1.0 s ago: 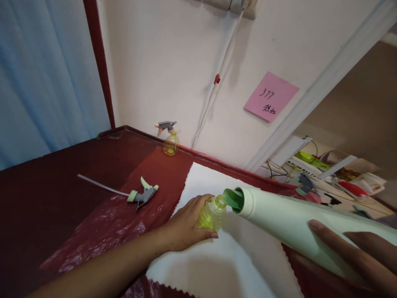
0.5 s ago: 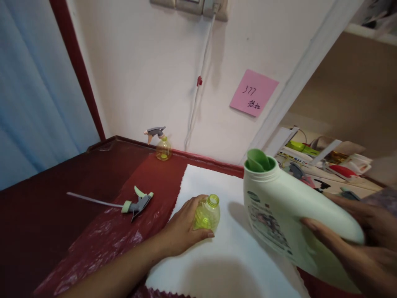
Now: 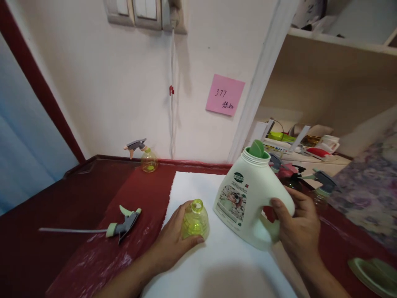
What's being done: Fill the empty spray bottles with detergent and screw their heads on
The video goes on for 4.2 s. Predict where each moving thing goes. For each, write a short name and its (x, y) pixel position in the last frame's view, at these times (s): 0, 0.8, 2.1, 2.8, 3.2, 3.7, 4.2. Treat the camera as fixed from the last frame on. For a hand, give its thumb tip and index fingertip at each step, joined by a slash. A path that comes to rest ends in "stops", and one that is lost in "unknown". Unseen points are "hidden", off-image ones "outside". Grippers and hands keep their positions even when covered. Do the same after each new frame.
grey and green spray head with tube: (126, 224) (126, 224) hidden hidden (190, 189) (193, 188) (195, 190)
left hand: (199, 235)/(192, 203) (204, 229)/(191, 195) unknown
right hand: (270, 196)/(281, 189) (193, 230)/(201, 199) (189, 232)/(198, 202) stops

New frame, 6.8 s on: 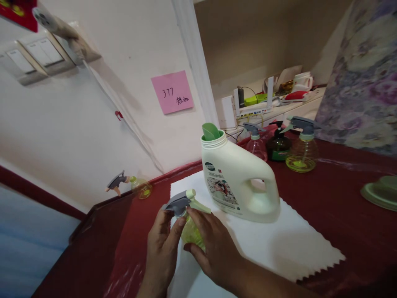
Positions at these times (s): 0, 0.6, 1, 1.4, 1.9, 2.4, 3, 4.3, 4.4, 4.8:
grey and green spray head with tube: (180, 204) (179, 207) (176, 215) (175, 211) (173, 211) (173, 207) (177, 205) (184, 213) (184, 213) (188, 210)
left hand: (183, 215)/(180, 208) (184, 214)/(178, 210) (182, 218)/(181, 204) (185, 218)/(185, 209) (180, 216)/(184, 215) (183, 215)/(187, 206) (178, 214)/(180, 206) (199, 233)/(189, 206) (199, 233)/(191, 209) (199, 234)/(188, 211)
right hand: (192, 244)/(186, 211) (191, 245)/(187, 212) (194, 245)/(186, 211) (193, 245)/(184, 212) (193, 242)/(184, 214) (193, 241)/(183, 216) (193, 243)/(189, 207) (193, 219)/(176, 216) (191, 219)/(174, 214) (186, 219)/(180, 202)

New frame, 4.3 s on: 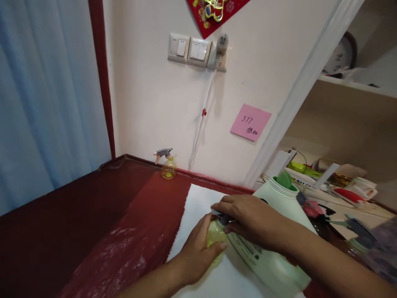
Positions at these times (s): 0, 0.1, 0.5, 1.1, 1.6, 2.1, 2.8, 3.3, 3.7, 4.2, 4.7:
grey and green spray head with tube: (222, 219) (221, 218) (222, 218) (234, 220) (224, 216) (228, 214) (220, 213) stops
left hand: (224, 244)/(221, 215) (223, 244)/(220, 218) (222, 246)/(219, 218) (223, 245)/(221, 219) (226, 247)/(225, 221) (226, 244)/(221, 219) (213, 234)/(215, 215) (212, 208)/(208, 204) (215, 210)/(212, 205) (214, 210)/(211, 206) (214, 211)/(213, 209)
right hand: (228, 229)/(213, 215) (226, 228)/(211, 212) (220, 224)/(215, 206) (252, 216)/(220, 205) (224, 216)/(237, 225) (226, 236)/(229, 214) (219, 225)/(218, 221) (222, 222)/(217, 223) (214, 224)/(222, 219) (214, 226)/(222, 214) (216, 223)/(222, 214)

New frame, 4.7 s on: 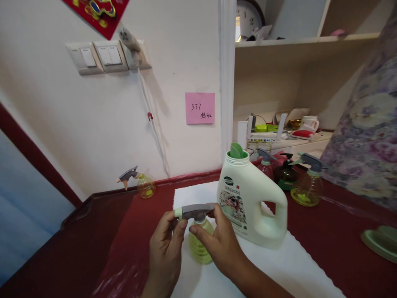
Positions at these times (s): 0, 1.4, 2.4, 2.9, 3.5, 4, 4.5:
left hand: (184, 217)/(185, 214) (185, 218)/(186, 216) (185, 218)/(185, 215) (185, 220)/(185, 218) (185, 221)/(185, 220) (186, 224)/(187, 219) (177, 229)/(171, 207)
right hand: (194, 225)/(200, 212) (196, 225)/(202, 217) (198, 223)/(196, 221) (198, 222)/(197, 223) (197, 226)/(198, 220) (193, 235)/(195, 212) (191, 245)/(196, 211)

